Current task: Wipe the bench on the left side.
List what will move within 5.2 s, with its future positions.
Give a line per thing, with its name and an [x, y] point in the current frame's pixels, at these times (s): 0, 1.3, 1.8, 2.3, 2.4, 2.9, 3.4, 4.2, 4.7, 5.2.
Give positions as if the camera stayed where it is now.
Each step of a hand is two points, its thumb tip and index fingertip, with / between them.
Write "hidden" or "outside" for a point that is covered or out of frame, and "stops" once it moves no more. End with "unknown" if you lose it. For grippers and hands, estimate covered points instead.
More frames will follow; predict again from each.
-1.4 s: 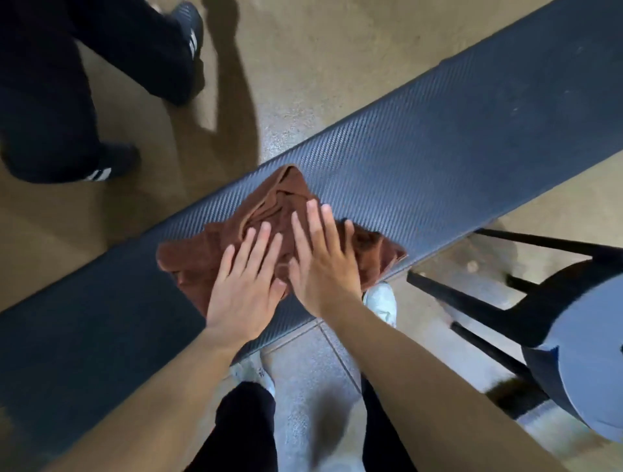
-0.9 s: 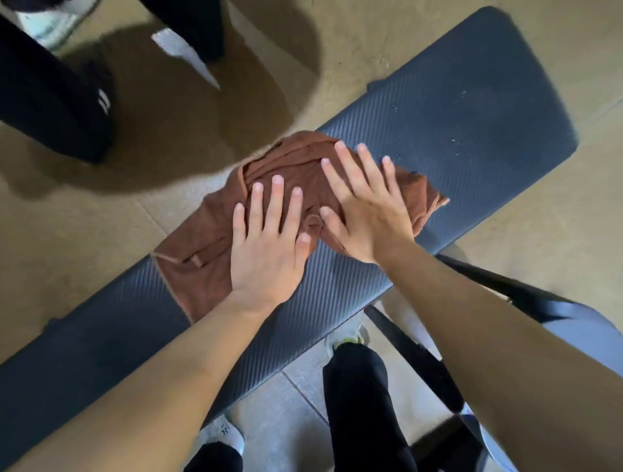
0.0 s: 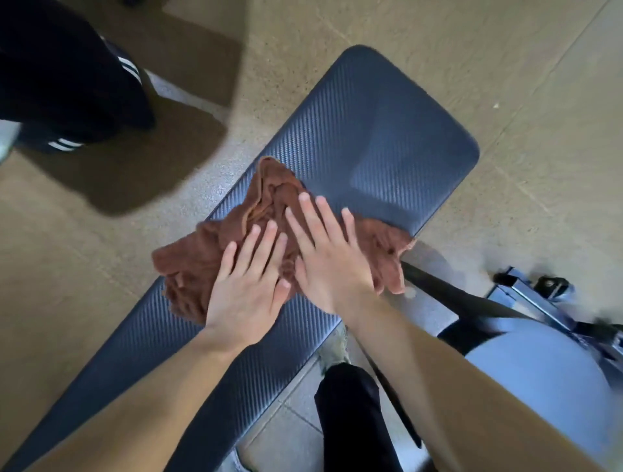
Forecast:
brown towel: [280, 243] [322, 122] [384, 106] [358, 96] [379, 104] [413, 148] [406, 143] [383, 170] [312, 263] [327, 262]
left hand: [280, 279]/[275, 234] [321, 129]/[298, 101] [423, 74]/[408, 85] [351, 62]/[335, 68] [376, 63]/[358, 58] [456, 190]/[457, 188] [445, 173]/[469, 150] [404, 199]/[433, 165] [323, 294]/[346, 260] [336, 295]/[354, 260]
right hand: [300, 256]/[294, 209] [332, 107]/[321, 76] [439, 101]/[440, 102] [382, 53]/[381, 57] [409, 79]/[409, 75] [433, 212]/[447, 202] [443, 191]/[457, 185] [430, 197]/[458, 188] [357, 283]/[387, 271] [367, 285]/[388, 267]

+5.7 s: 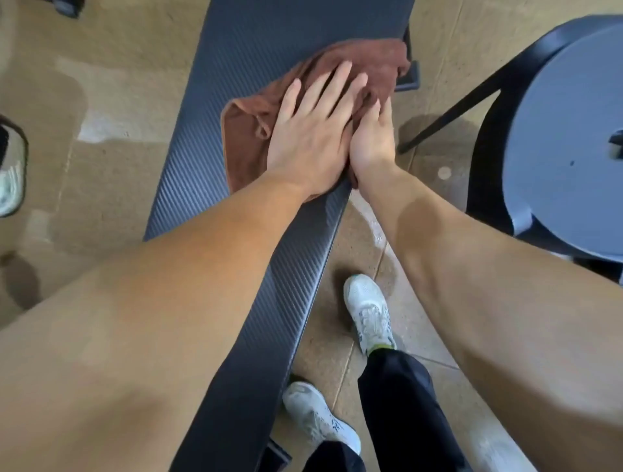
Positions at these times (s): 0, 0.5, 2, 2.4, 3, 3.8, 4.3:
brown towel: [311, 112] [267, 269] [214, 448] outside outside outside outside
left hand: [343, 123]/[349, 76] [288, 290]/[285, 245] [236, 467]/[231, 426] unknown
right hand: [375, 101]/[383, 95] [318, 256]/[337, 232] [267, 428]/[272, 398] unknown

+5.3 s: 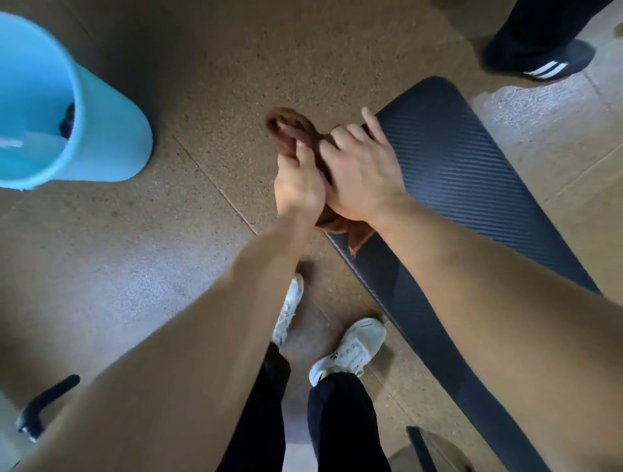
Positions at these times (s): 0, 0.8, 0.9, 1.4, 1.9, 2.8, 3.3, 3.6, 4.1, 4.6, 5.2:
brown towel: [319, 175] [345, 148] [386, 128] [506, 197] [487, 190] [575, 311] [616, 346] outside outside outside outside
left hand: [298, 148]/[297, 155] [351, 137]/[344, 167] [388, 97]/[382, 123] [526, 155]/[484, 155] [529, 152]/[481, 148] [622, 289]/[564, 271] outside/[590, 297] outside outside outside outside
right hand: [322, 170]/[330, 152] [355, 117]/[373, 130] [408, 78]/[421, 95] [539, 177]/[528, 199] [528, 167]/[513, 183] outside/[596, 306] outside/[607, 331] outside outside outside outside

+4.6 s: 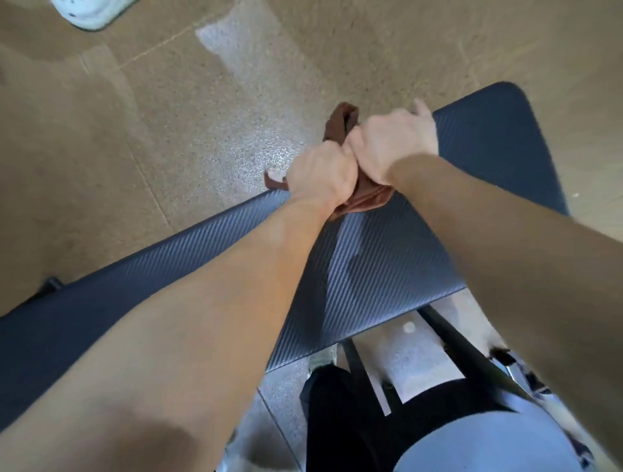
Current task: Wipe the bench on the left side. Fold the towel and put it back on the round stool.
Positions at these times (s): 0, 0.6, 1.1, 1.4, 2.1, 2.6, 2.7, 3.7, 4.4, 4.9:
brown towel: [352, 170] [363, 165] [515, 154] [534, 199] [533, 227] [457, 265] [461, 263] [237, 333] [189, 408] [94, 435]
left hand: [345, 141]/[332, 161] [355, 136]/[340, 171] [542, 107]/[512, 113] [567, 172]/[525, 170] [568, 208]/[534, 206] [462, 297]/[474, 292] [476, 285]/[494, 277] [214, 355]/[242, 326] [152, 380]/[145, 354] outside
right hand: [361, 127]/[373, 148] [369, 126]/[378, 153] [555, 129]/[531, 154] [581, 188]/[551, 200] [583, 231]/[551, 234] [447, 297]/[430, 285] [465, 289]/[451, 277] [246, 375]/[286, 371] [242, 452]/[219, 443] outside/[203, 438]

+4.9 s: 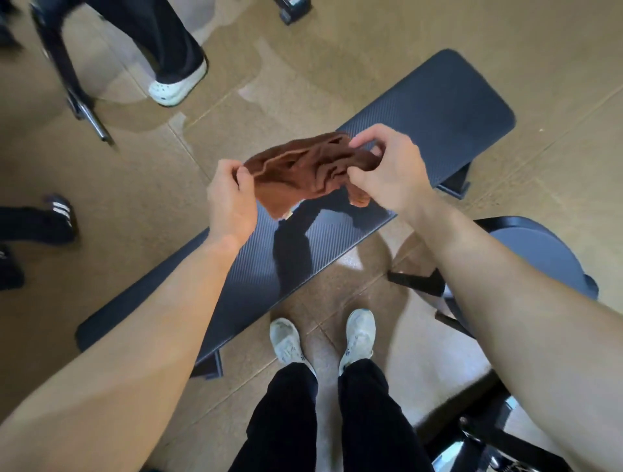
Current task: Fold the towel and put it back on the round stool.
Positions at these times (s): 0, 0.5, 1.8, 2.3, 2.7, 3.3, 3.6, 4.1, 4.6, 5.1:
brown towel: [307, 173] [263, 241] [202, 268] [200, 248] [182, 248] [347, 232] [478, 256] outside outside outside
left hand: [239, 167]/[246, 171] [237, 221]/[242, 216] [168, 260]/[165, 257] [143, 261]/[151, 250] [97, 231]/[111, 235] [303, 279]/[306, 242] [532, 317]/[492, 268] outside outside outside
right hand: [355, 171]/[352, 149] [267, 229]/[280, 227] [217, 239]/[199, 260] [251, 215]/[238, 234] [211, 248]/[218, 228] [342, 209]/[332, 200] [468, 247]/[452, 224] outside outside outside

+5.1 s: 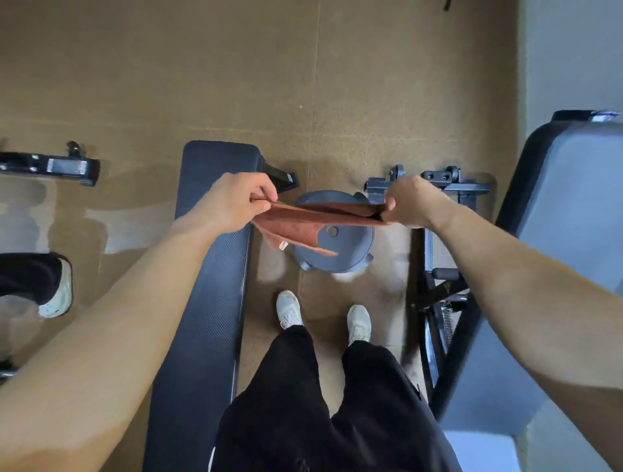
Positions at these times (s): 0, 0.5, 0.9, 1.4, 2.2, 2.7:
brown towel: [311, 220] [325, 171] [335, 244] [336, 239] [340, 230] [334, 234]
left hand: [267, 205]/[274, 201] [264, 158]/[263, 155] [290, 270]/[295, 269] [309, 248]/[295, 244] [331, 241]/[321, 240] [309, 265]/[307, 265]
right hand: [388, 212]/[399, 219] [420, 149]/[422, 145] [390, 268]/[382, 265] [358, 242]/[367, 240] [349, 243]/[347, 231] [362, 266]/[361, 267]

